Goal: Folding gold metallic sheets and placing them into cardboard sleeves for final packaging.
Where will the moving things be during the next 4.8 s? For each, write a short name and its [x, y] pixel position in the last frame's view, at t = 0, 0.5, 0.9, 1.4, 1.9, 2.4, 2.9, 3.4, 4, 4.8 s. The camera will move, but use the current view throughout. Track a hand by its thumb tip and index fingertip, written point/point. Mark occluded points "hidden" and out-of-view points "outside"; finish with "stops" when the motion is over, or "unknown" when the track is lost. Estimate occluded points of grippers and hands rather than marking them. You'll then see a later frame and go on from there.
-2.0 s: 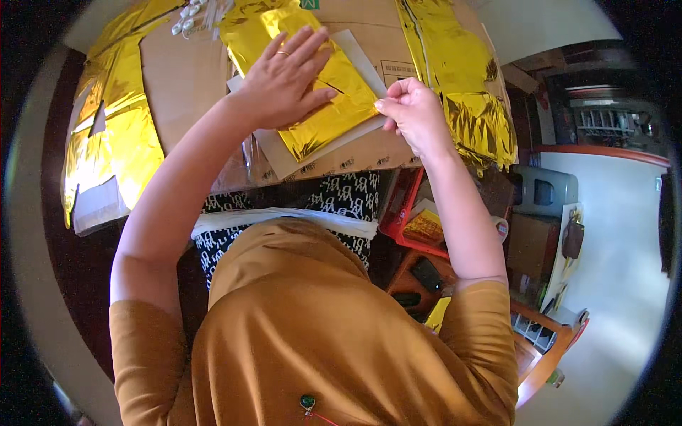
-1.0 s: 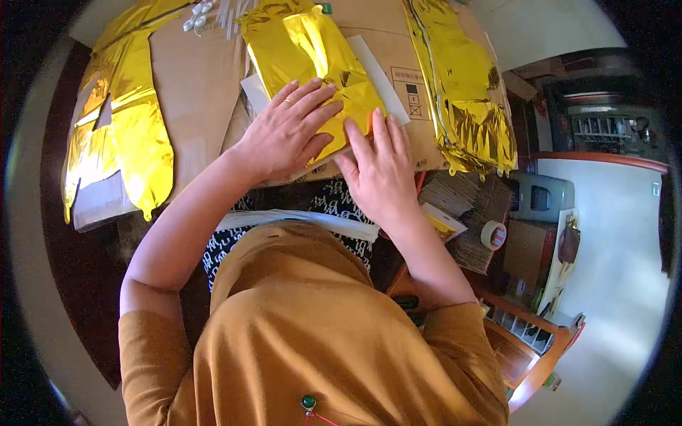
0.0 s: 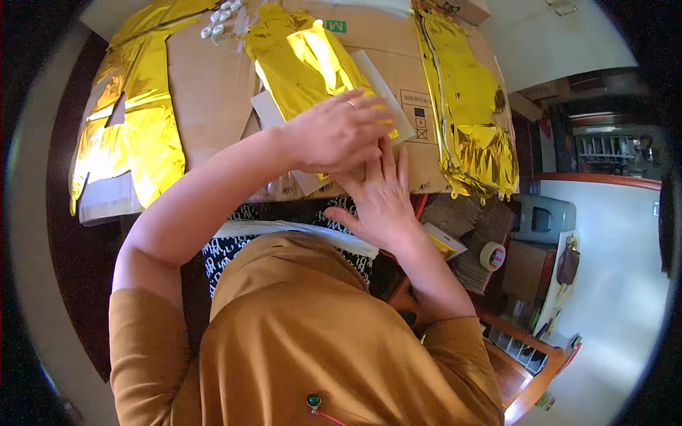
gold foil balloon: [318, 89] [322, 98] [320, 97] [317, 84] [319, 101] [326, 111] [327, 111] [325, 109] [326, 111] [335, 119]
white cardboard backing card: [331, 121] [331, 121] [331, 121] [331, 121] [331, 121] [329, 146] [328, 149] [325, 146] [330, 148] [336, 149]
left hand: [368, 145]/[387, 118] [320, 47]/[324, 10] [291, 122]/[299, 77] [366, 133]/[385, 103] [316, 112]/[319, 73] [300, 180]/[305, 146] [308, 187]/[316, 145] [310, 180]/[310, 129] [300, 170]/[312, 117] [333, 96]/[351, 72]
right hand: [328, 209]/[327, 158] [329, 210]/[326, 158] [333, 211]/[325, 158] [336, 211]/[327, 159] [351, 172]/[359, 112] [353, 171]/[375, 130] [338, 186]/[344, 135] [336, 185]/[343, 133] [323, 220]/[306, 177] [325, 223]/[311, 176]

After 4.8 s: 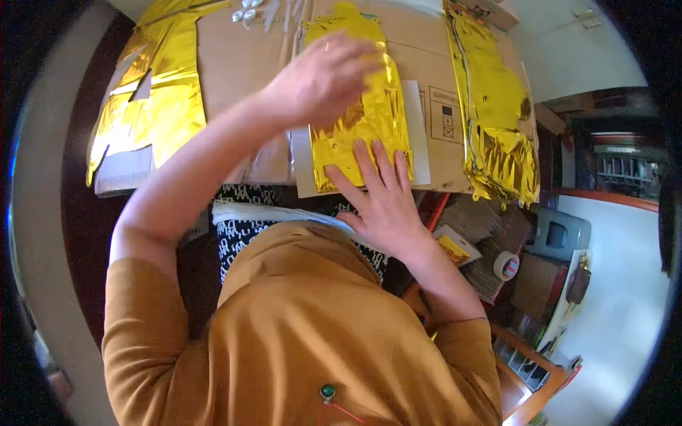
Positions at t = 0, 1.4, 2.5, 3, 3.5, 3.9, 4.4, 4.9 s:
gold foil balloon: [360, 109] [333, 210] [317, 269] [342, 189] [366, 121] [373, 123] stops
white cardboard backing card: [360, 138] [327, 238] [314, 275] [332, 211] [359, 135] stops
left hand: [360, 86]/[378, 63] [296, 222]/[299, 201] [272, 259]/[269, 228] [293, 147]/[288, 132] [346, 122]/[348, 68] [354, 140]/[348, 79] [357, 142]/[357, 78] [362, 145]/[361, 83]
right hand: [344, 214]/[334, 163] [374, 210]/[389, 180] [375, 271]/[382, 252] [395, 154]/[398, 148] [400, 94]/[405, 95] [409, 92]/[419, 87] [393, 134]/[417, 93] [397, 133]/[418, 93]

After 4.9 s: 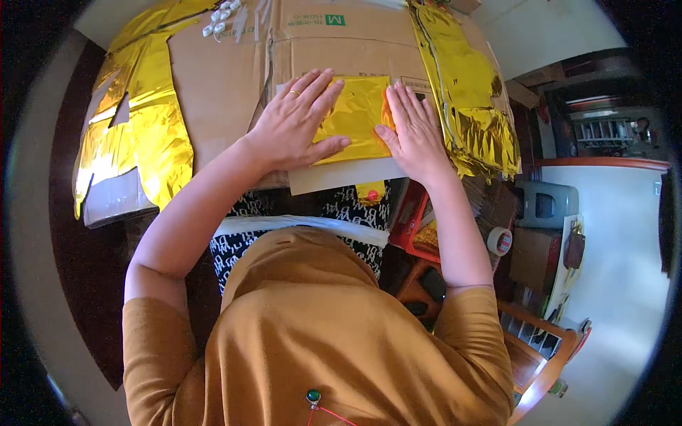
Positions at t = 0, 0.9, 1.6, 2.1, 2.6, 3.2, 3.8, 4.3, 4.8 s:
left hand: [345, 141]/[338, 82] [355, 133]/[352, 78] [355, 137]/[357, 84] [354, 142]/[356, 87] [330, 125]/[322, 70] [351, 145]/[339, 93] [350, 144]/[340, 92] [284, 119]/[280, 73] [285, 115]/[302, 79]
right hand: [377, 126]/[393, 86] [384, 136]/[401, 102] [365, 178]/[374, 144] [361, 180]/[375, 147] [367, 183]/[372, 146] [371, 185]/[377, 145] [345, 111]/[372, 71] unknown

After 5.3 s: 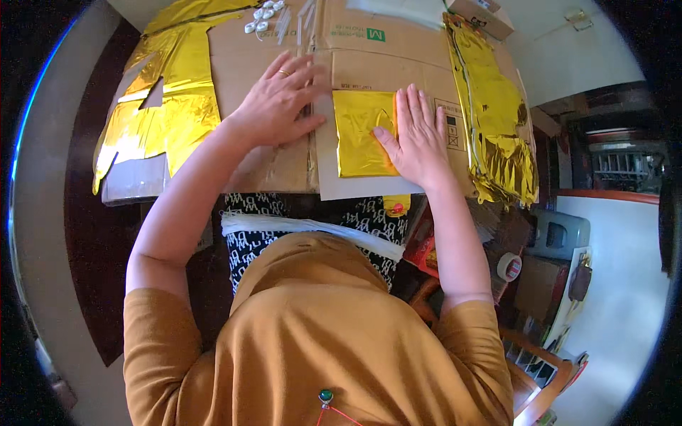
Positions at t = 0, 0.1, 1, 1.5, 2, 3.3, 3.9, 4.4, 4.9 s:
gold foil balloon: hidden hidden [385, 131] [379, 135] [378, 138] [370, 126] [366, 127] [372, 125] [379, 124]
white cardboard backing card: [376, 145] [376, 145] [376, 145] [367, 143] [502, 126] [372, 129] [367, 131] stops
left hand: [317, 113]/[329, 84] [315, 103]/[325, 75] [401, 144]/[385, 88] [383, 150]/[380, 97] [379, 147]/[379, 99] [357, 121]/[355, 81] [339, 166]/[357, 145] [331, 127]/[348, 113] [342, 110]/[347, 100]

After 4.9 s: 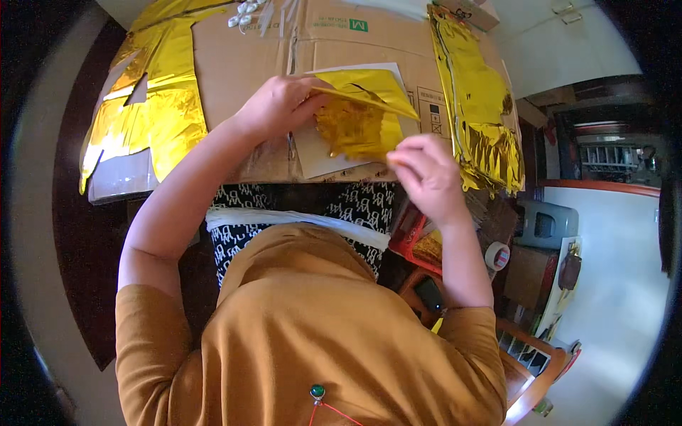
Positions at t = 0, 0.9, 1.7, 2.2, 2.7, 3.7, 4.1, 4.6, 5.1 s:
gold foil balloon: [360, 112] [359, 89] [368, 104] [375, 112] [380, 114] [352, 117] [351, 132] [362, 146] [360, 155]
small white ribbon roll: hidden hidden hidden [260, 14] [313, 15] hidden hidden hidden hidden
left hand: [323, 100]/[328, 89] [322, 78]/[321, 74] [320, 121]/[338, 101] [334, 131]/[342, 112] [330, 128]/[340, 111] [328, 153]/[342, 105] [351, 145]/[338, 87] [352, 147]/[345, 88] [336, 115]/[338, 66]
right hand: [391, 163]/[393, 158] [347, 119]/[357, 103] [363, 139]/[365, 121] [266, 18]/[267, 13] [322, 18]/[322, 16] [360, 98]/[365, 66] [359, 120]/[366, 78] [394, 1]/[403, 4] [387, 2]/[398, 8]

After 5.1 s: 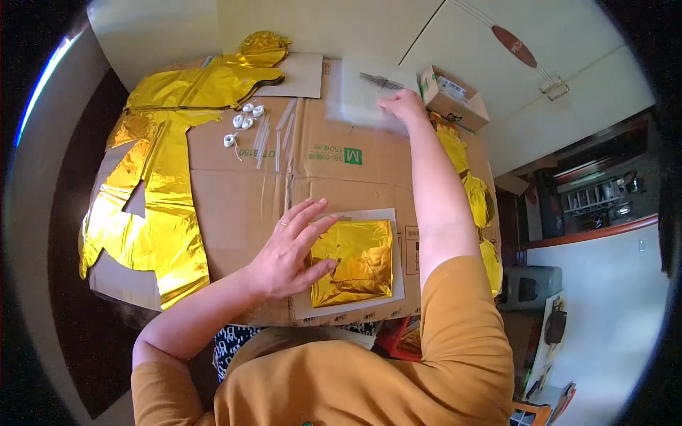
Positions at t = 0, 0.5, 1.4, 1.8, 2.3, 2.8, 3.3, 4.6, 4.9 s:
gold foil balloon: [352, 262] [352, 262] [352, 262] [344, 277] [343, 274] [367, 254] [360, 259] [326, 341] [337, 282]
white cardboard backing card: [346, 263] [346, 263] [346, 263] [341, 296] [333, 303] [358, 284] [352, 289] [318, 360] [326, 315]
clear plastic bag: [373, 96] [371, 120] [349, 175] [357, 189] [360, 225] [345, 215] [350, 239] [321, 348] [327, 308]
left hand: [331, 266]/[335, 218] [353, 132]/[363, 93] [310, 179]/[310, 168] [310, 203]/[313, 195] [312, 247]/[313, 243] [302, 242]/[317, 231] [304, 267]/[313, 248] [273, 390]/[273, 345] [296, 374]/[264, 301]
right hand: [382, 102]/[392, 109] [367, 88]/[373, 90] [417, 301]/[430, 289] [370, 322]/[362, 309] [384, 309]/[379, 299] [386, 305]/[387, 290] [371, 314]/[370, 301] [372, 364]/[361, 353] [381, 331]/[371, 314]

